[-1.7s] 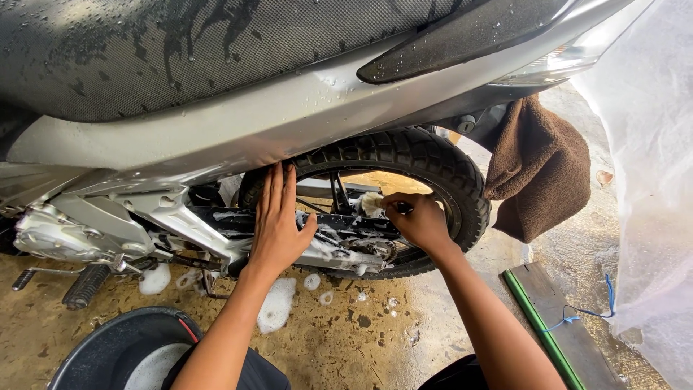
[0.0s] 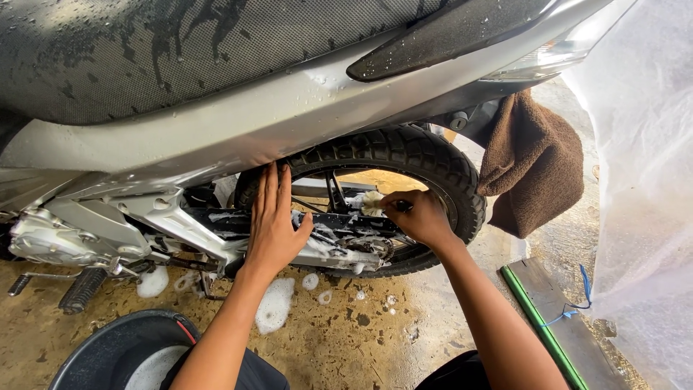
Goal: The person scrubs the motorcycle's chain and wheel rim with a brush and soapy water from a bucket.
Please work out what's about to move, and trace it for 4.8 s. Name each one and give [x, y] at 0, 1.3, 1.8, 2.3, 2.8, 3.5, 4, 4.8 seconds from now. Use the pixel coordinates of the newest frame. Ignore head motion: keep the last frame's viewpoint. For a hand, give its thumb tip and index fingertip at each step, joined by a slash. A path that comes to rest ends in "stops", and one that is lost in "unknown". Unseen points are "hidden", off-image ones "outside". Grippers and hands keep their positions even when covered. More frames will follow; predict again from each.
right hand: [386, 208]/[384, 204] [379, 209]/[372, 204] [376, 209]/[368, 204] [380, 209]/[373, 205] stops

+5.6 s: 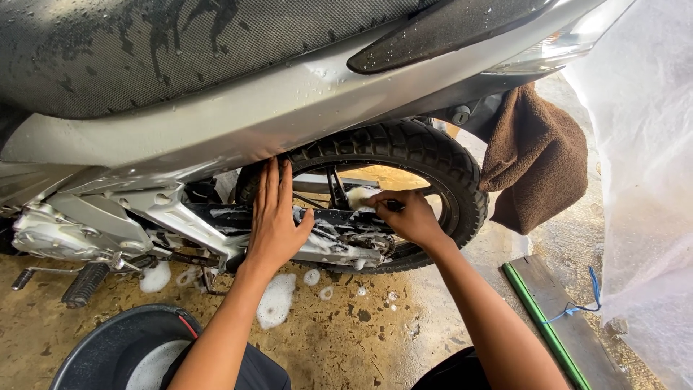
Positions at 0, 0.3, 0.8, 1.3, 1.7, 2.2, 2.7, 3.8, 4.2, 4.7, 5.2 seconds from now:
small black-handled brush with pale bristles: [376, 200] [378, 203] [384, 201] [390, 197] [382, 196] [378, 198] [385, 202] [386, 201] [382, 198] stops

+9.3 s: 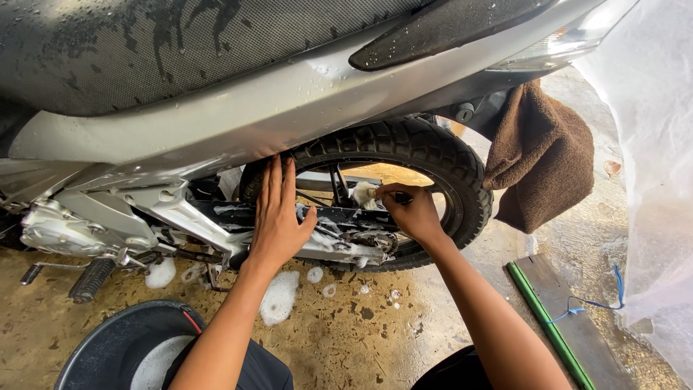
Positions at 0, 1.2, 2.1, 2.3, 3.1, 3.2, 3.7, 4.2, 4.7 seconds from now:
small black-handled brush with pale bristles: [383, 195] [387, 193] [383, 202] [379, 199] [386, 193] [382, 192] [370, 200] stops
right hand: [382, 199]/[375, 195] [385, 196]/[381, 194] [381, 202]/[374, 199] [380, 201]/[375, 198] [384, 196]/[389, 190] [379, 195]/[385, 188] [365, 202]/[373, 197] [371, 197]/[374, 189] [370, 199]/[370, 193]

